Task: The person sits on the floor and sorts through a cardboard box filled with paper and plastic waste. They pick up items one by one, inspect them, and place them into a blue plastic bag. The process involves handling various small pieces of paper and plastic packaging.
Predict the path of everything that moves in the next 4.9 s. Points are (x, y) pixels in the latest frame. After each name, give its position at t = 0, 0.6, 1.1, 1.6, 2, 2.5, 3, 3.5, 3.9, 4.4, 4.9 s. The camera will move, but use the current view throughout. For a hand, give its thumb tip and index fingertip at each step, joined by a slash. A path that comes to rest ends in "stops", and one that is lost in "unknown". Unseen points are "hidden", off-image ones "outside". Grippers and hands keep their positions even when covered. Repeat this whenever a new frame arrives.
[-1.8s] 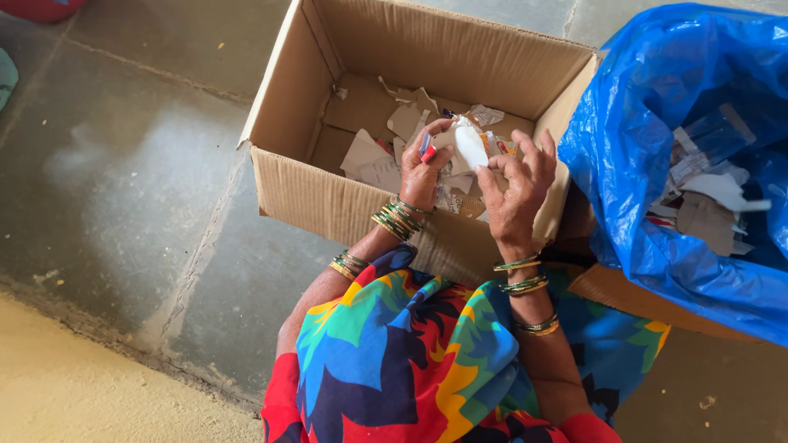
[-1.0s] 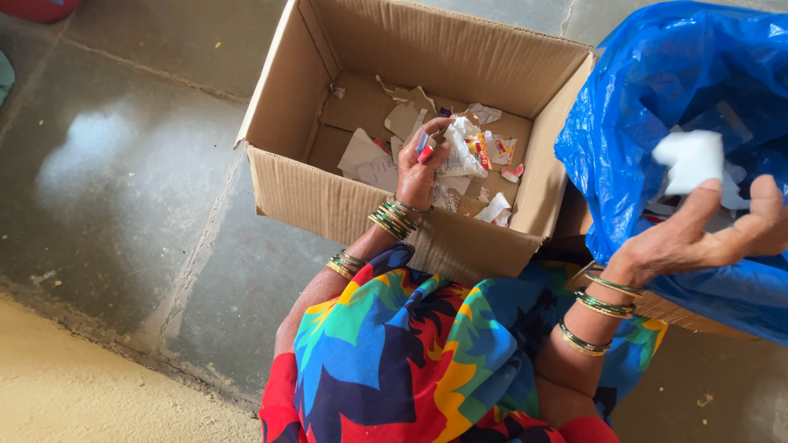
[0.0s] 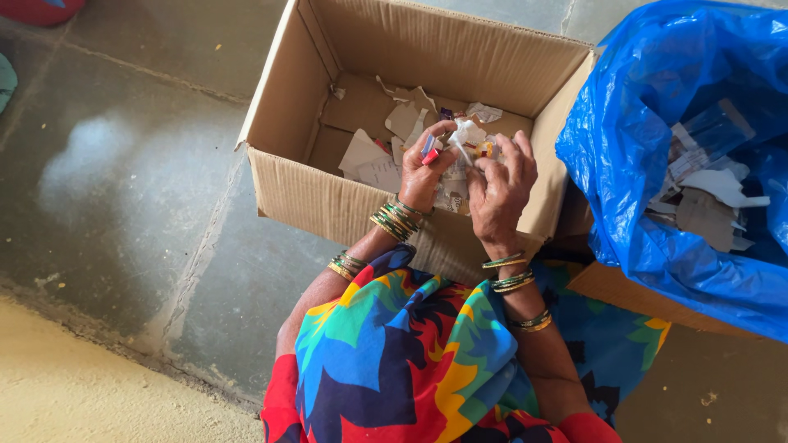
crumpled translucent white scrap: (464, 140) (670, 161) hidden hidden hidden hidden hidden hidden hidden hidden hidden
yellow and red printed wrapper: (485, 149) (470, 161) (472, 159) (474, 159) (473, 158) (476, 168) (465, 183) (463, 179) (531, 162) (772, 207) (718, 219)
left hand: (456, 152)/(454, 128) (452, 151)/(452, 127) (454, 151)/(453, 129) (449, 144)/(450, 125) (449, 145)/(450, 125) (444, 141)/(453, 129) (438, 136)/(454, 127) (451, 150)/(452, 131) (454, 155)/(453, 132) stops
right hand: (473, 168)/(479, 162) (697, 179)/(725, 169) (484, 172)/(497, 168) (498, 166)/(505, 166) (497, 167)/(502, 166) (476, 177)/(482, 171) (467, 197)/(473, 170) (471, 192)/(481, 190) (559, 174)/(567, 159) (769, 206)/(763, 185) (466, 173)/(474, 150)

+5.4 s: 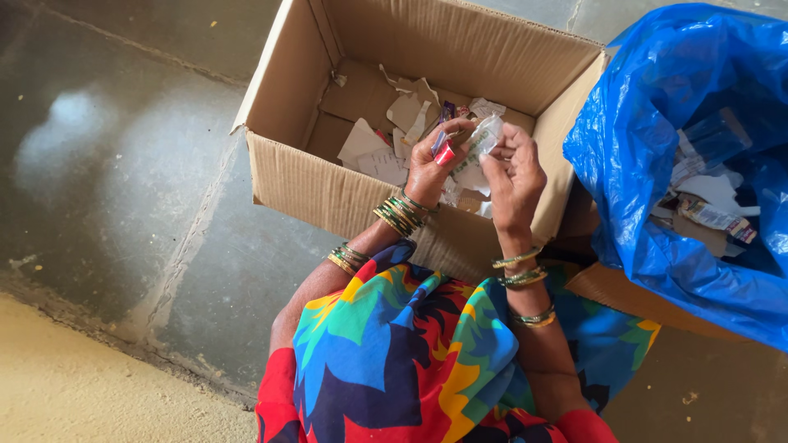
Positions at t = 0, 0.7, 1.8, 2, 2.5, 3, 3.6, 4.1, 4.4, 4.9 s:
clear wrapper with green print: (481, 141) (521, 148) hidden hidden hidden hidden hidden hidden hidden hidden
grey-white card piece: hidden hidden hidden hidden hidden (480, 169) (513, 153) (721, 172) (720, 192) (720, 192)
brown cardboard scrap: hidden (467, 138) (468, 138) (468, 143) (471, 147) (469, 145) (461, 140) (460, 143) (464, 147) (484, 161)
red packaging scrap: (443, 155) (439, 154) (433, 156) (433, 159) (438, 159) (432, 159) (430, 149) (427, 149) (430, 151) (445, 163)
left hand: (465, 148)/(468, 126) (458, 140)/(463, 124) (453, 142)/(456, 126) (456, 143)/(459, 126) (461, 147)/(464, 132) (453, 146)/(457, 137) (447, 137)/(454, 125) (448, 139)/(454, 126) (452, 142)/(458, 131) (469, 157)/(475, 150)
right hand: (485, 156)/(499, 129) (537, 146)/(555, 128) (698, 192)/(741, 184) (532, 159)/(551, 132) (483, 162)/(491, 142) (494, 169)/(514, 141) (520, 166)/(530, 153) (693, 200)/(762, 185) (704, 199)/(777, 181) (479, 163)/(496, 139)

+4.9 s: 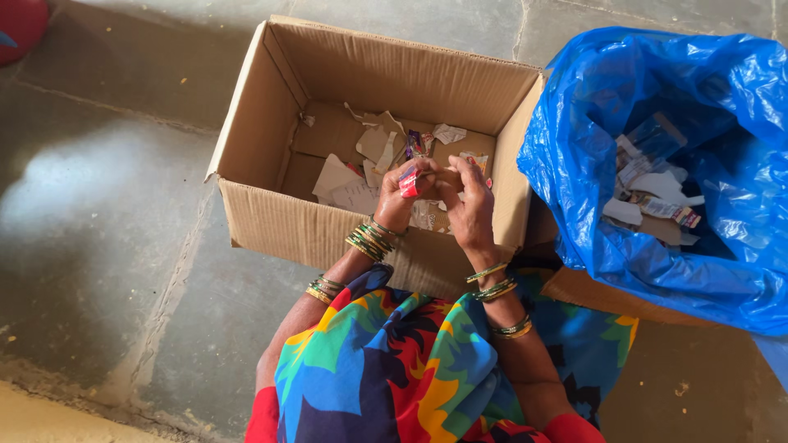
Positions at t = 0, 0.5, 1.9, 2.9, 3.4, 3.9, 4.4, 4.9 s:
brown cardboard scrap: (446, 180) (451, 181) (623, 211) stops
red packaging scrap: (409, 186) (399, 179) (420, 188) (681, 197) hidden hidden hidden hidden
clear wrapper with red end: hidden hidden hidden hidden hidden hidden (442, 179) (464, 182)
small blue and white scrap: hidden hidden hidden (395, 168) (403, 164) (415, 162) (397, 168) (413, 173)
left hand: (430, 178)/(435, 171) (418, 161)/(431, 169) (435, 176)/(439, 177) (409, 159)/(419, 162) (414, 161)/(427, 162) (429, 162)/(441, 166) (412, 165)/(420, 167) (430, 175)/(433, 177)
right hand: (440, 183)/(451, 159) (461, 185)/(464, 178) (420, 198)/(427, 184) (646, 188)/(684, 175) (408, 229)/(408, 191) (406, 234)/(402, 198) (449, 187)/(446, 183) (476, 190)/(480, 181)

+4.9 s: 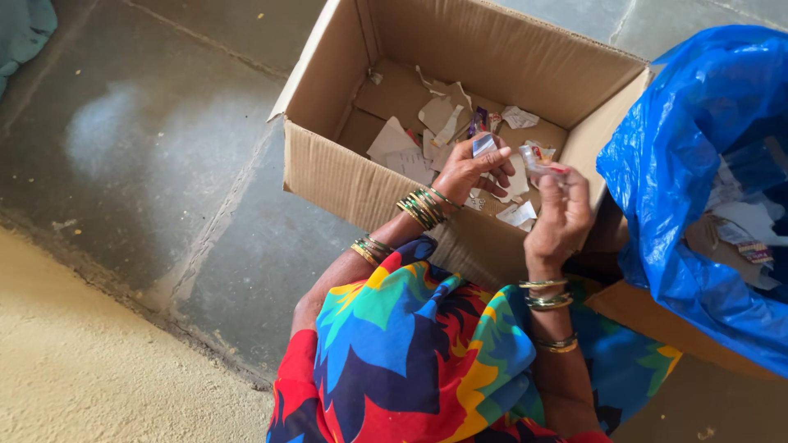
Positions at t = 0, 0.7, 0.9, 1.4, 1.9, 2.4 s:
small blue and white scrap: (484, 145) (494, 163) (492, 172) (497, 160) (550, 165) hidden
left hand: (504, 150)/(504, 153) (501, 176)/(509, 161) (498, 180)/(512, 161) (504, 174)/(514, 155) (517, 184)/(521, 151) (440, 220)/(443, 188)
right hand: (553, 175)/(560, 166) (522, 185)/(541, 162) (500, 180)/(508, 172) (556, 179)/(569, 163) (561, 182)/(569, 182) (635, 170)/(667, 151)

